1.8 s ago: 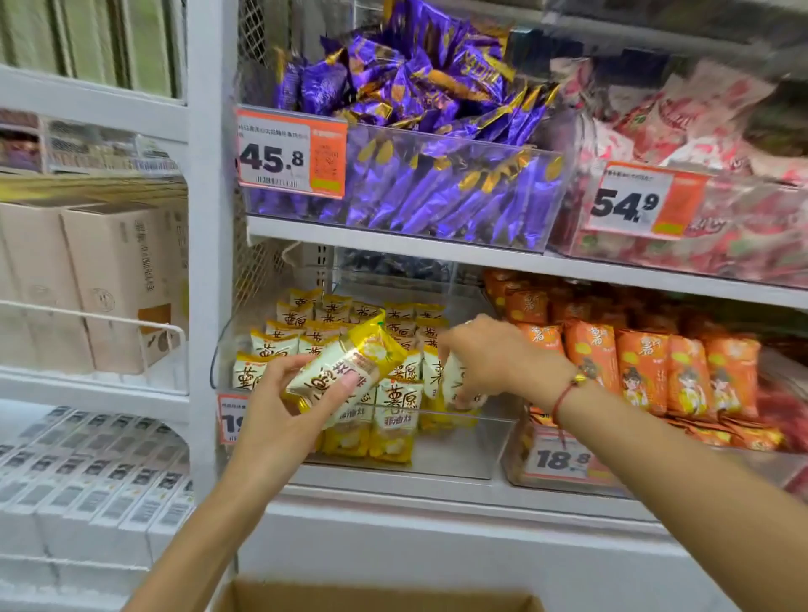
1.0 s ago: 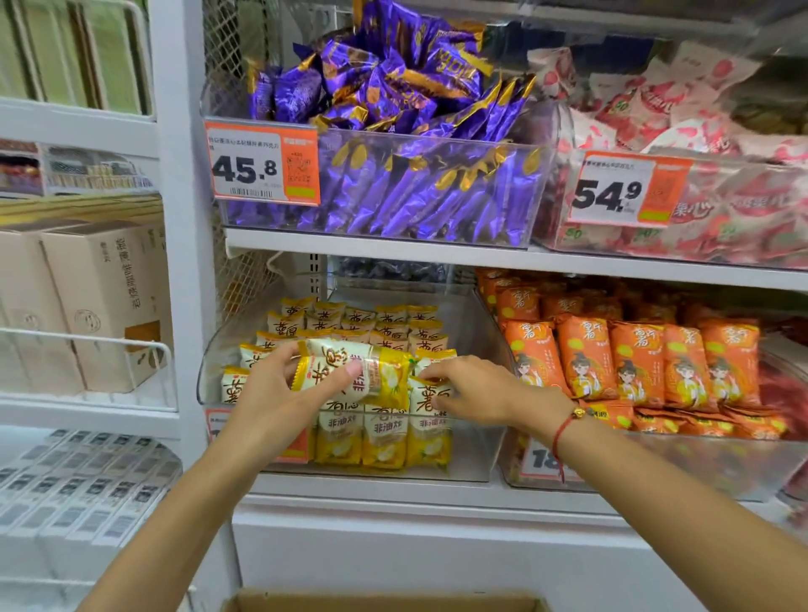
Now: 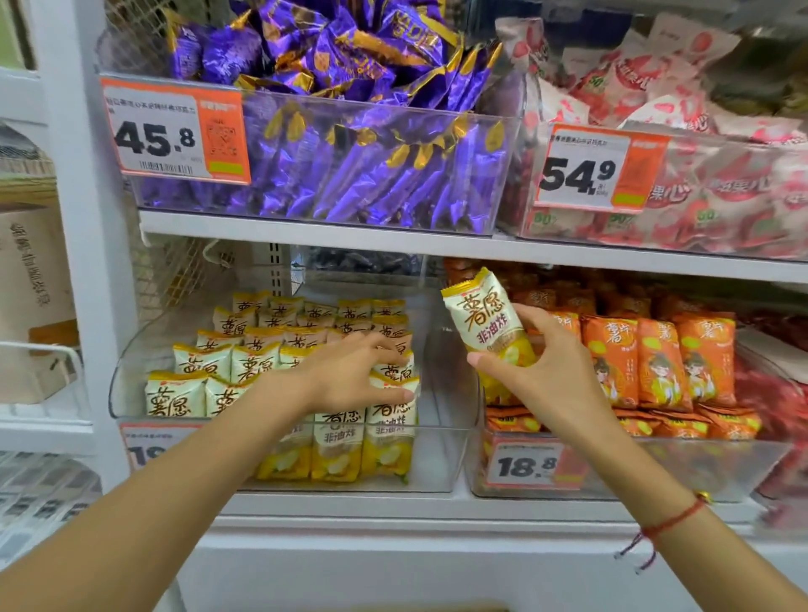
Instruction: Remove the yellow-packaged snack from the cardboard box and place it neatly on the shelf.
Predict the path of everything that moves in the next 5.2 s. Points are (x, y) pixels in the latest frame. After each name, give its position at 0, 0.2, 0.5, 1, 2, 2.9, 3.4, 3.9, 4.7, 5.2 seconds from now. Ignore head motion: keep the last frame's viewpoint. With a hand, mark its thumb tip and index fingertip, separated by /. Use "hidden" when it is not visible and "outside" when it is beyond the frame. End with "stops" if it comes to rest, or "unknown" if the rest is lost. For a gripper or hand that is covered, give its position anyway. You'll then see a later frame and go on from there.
yellow snack packet: (490, 331) (489, 331) (443, 357) (398, 301) (421, 336) stops
yellow snack packet: outside outside outside outside outside outside outside outside outside (345, 380)
yellow snack packet: hidden hidden hidden hidden hidden outside outside outside (415, 602) (471, 405)
left hand: (415, 390)/(410, 355) (417, 392)/(410, 357) (441, 317)/(424, 318) (404, 303)/(385, 267) (432, 341)/(426, 304) (343, 432)/(356, 417) outside outside (335, 577)/(344, 555) (380, 366)/(380, 349)
right hand: (469, 351)/(497, 298) (468, 355)/(498, 300) (444, 392)/(444, 318) (446, 383)/(467, 332) (457, 381)/(464, 336) (433, 513)/(422, 495) outside outside (375, 569)/(386, 517) (447, 350)/(439, 358)

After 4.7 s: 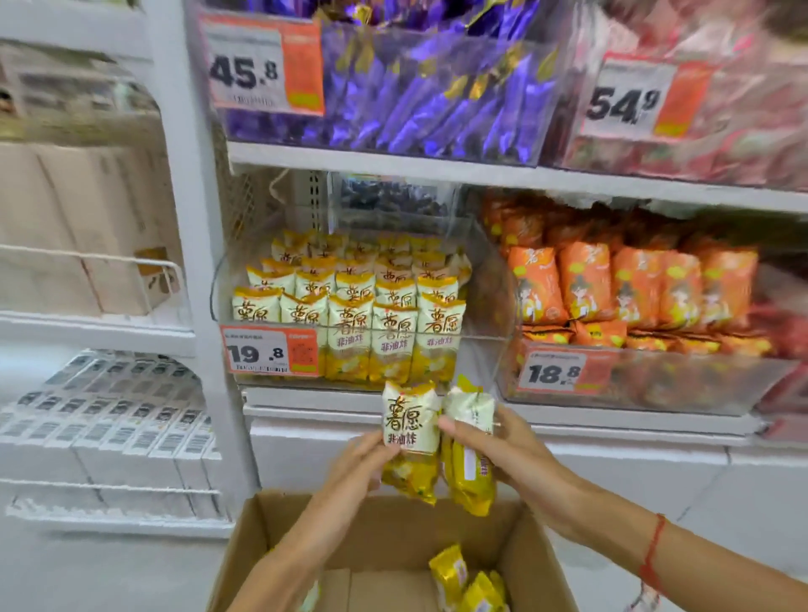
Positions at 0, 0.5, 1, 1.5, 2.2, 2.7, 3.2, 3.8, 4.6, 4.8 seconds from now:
yellow snack packet: (412, 439) (428, 272) (458, 243) (465, 285) (463, 265) stops
yellow snack packet: (468, 448) (520, 299) (559, 277) (560, 280) (554, 283) (488, 279) (477, 275) (497, 254) (480, 283) (475, 298)
left hand: (396, 444)/(404, 427) (447, 264)/(441, 258) (480, 245)/(455, 222) (479, 290)/(469, 246) (478, 229)/(474, 235) (470, 270)/(453, 266) (481, 268)/(461, 247) (473, 247)/(472, 224) (505, 278)/(487, 237) (500, 300)/(486, 253)
right hand: (436, 426)/(438, 400) (501, 255)/(490, 266) (553, 230)/(529, 249) (550, 237)/(550, 258) (527, 262)/(528, 249) (480, 344)/(504, 244) (484, 328)/(517, 269) (502, 292)/(521, 239) (491, 315)/(510, 259) (489, 316)/(509, 260)

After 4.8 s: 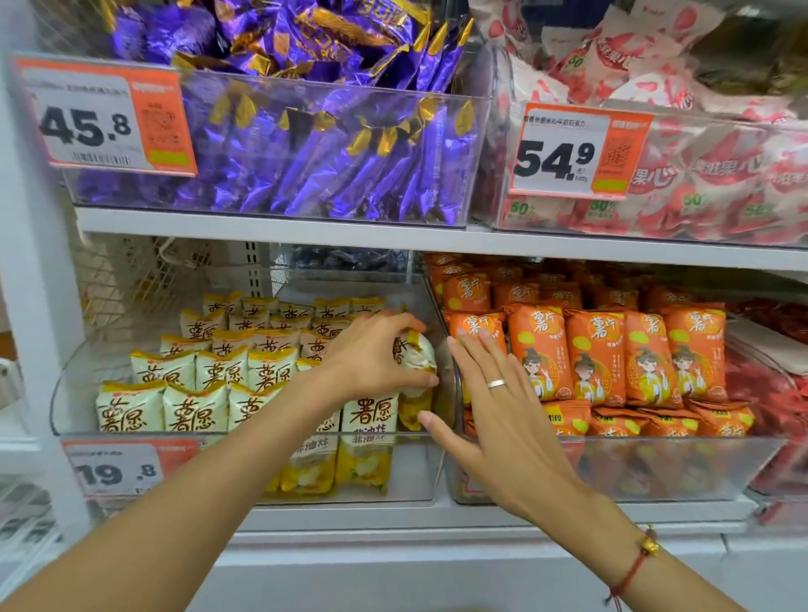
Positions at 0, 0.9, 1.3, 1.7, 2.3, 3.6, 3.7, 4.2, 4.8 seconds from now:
yellow snack packet: hidden hidden hidden outside outside (210, 548) (222, 531) (236, 340) (266, 374)
yellow snack packet: hidden hidden outside outside outside (339, 549) (352, 525) (448, 418) (419, 367)
left hand: (443, 381)/(427, 322) (414, 366)/(415, 333) (391, 351)/(384, 312) outside outside (279, 479)/(298, 443) (297, 466)/(312, 429) (312, 349)/(284, 312) (294, 369)/(289, 330)
right hand: (422, 411)/(448, 335) (425, 408)/(452, 342) (437, 410)/(458, 334) outside outside outside/(348, 513) (390, 496)/(363, 484) (411, 467)/(449, 335) (392, 365)/(438, 327)

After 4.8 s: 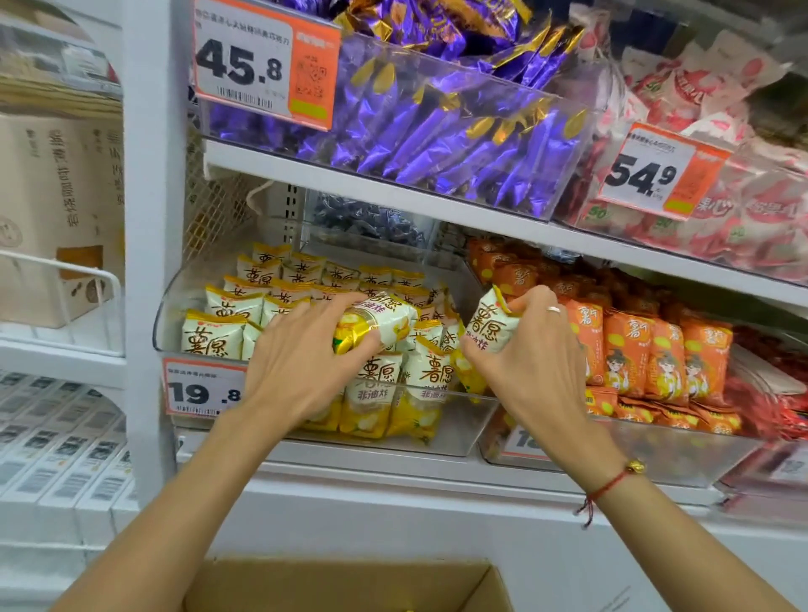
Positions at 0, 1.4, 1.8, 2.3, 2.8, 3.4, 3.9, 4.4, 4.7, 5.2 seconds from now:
yellow snack packet: (374, 323) (328, 304) (350, 312) (336, 302) (337, 303) (292, 216) (273, 228) stops
yellow snack packet: (486, 338) (458, 397) stops
left hand: (379, 323)/(365, 289) (430, 362)/(433, 338) (363, 327)/(332, 267) (342, 338)/(331, 270) (355, 340)/(316, 282) (192, 284)/(147, 218) (193, 287)/(148, 220) (198, 288)/(152, 220) (223, 391)/(217, 364) outside
right hand: (462, 334)/(510, 306) (459, 370)/(472, 393) (395, 337)/(438, 317) (409, 264)/(418, 245) (318, 297)/(306, 293) (262, 204)/(299, 215) (267, 246)/(274, 237) (280, 268)/(288, 242) (335, 455)/(322, 444) outside

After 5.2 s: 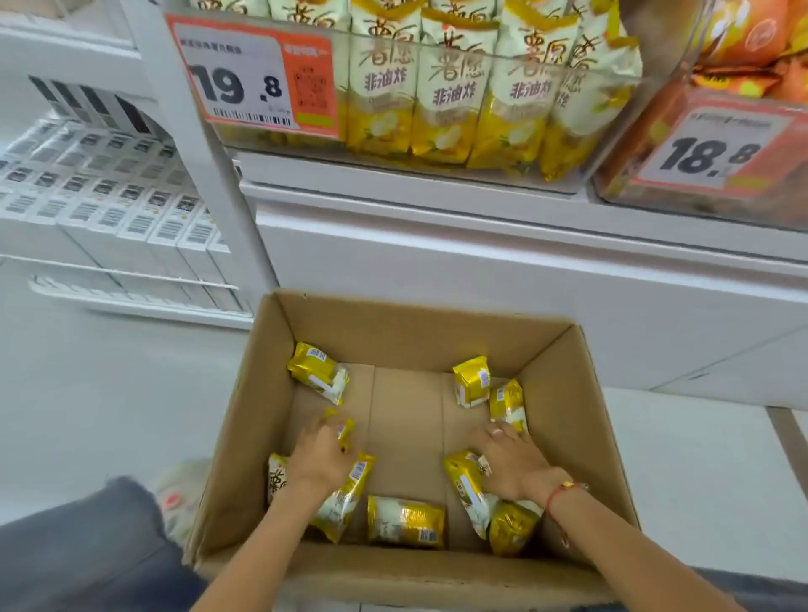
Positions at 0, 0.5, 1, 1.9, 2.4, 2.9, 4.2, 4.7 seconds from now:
yellow snack packet: (486, 464) (462, 448) (440, 341) outside outside outside outside outside
yellow snack packet: (336, 432) (334, 431) (375, 330) outside outside outside outside outside
left hand: (353, 442)/(346, 418) (345, 438)/(323, 428) (369, 314)/(397, 318) outside outside outside outside outside
right hand: (480, 473)/(472, 434) (449, 452)/(458, 424) (442, 299)/(403, 316) outside outside outside outside outside

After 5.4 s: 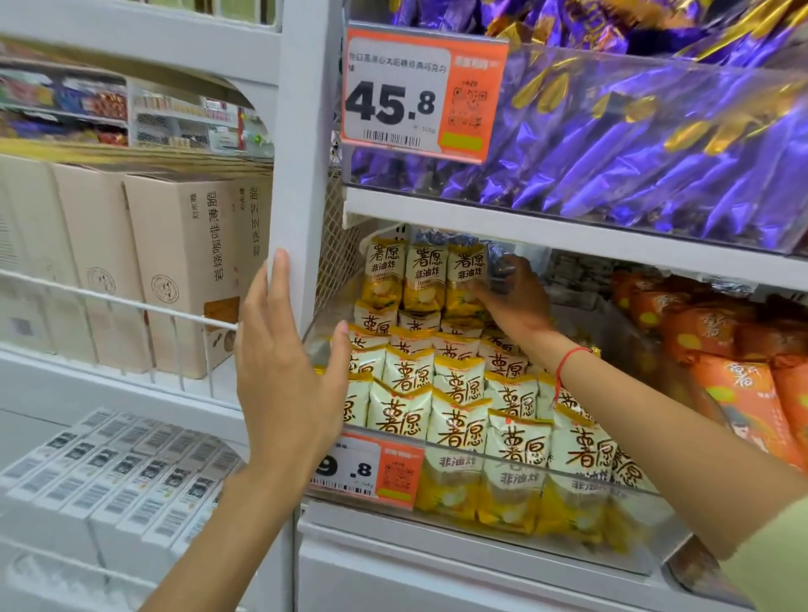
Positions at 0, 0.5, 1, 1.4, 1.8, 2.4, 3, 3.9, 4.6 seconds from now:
yellow snack packet: hidden hidden outside outside outside hidden (634, 385) (507, 288) (536, 291)
yellow snack packet: hidden hidden outside outside outside outside (423, 390) (440, 357) (458, 350)
left hand: (342, 320)/(276, 249) (330, 323)/(273, 253) outside outside outside outside (393, 339)/(391, 330) (430, 319)/(408, 302) (473, 333)/(405, 312)
right hand: (465, 279)/(497, 254) (470, 332)/(459, 288) outside outside outside outside (581, 386)/(579, 358) (498, 290)/(506, 284) (520, 307)/(524, 304)

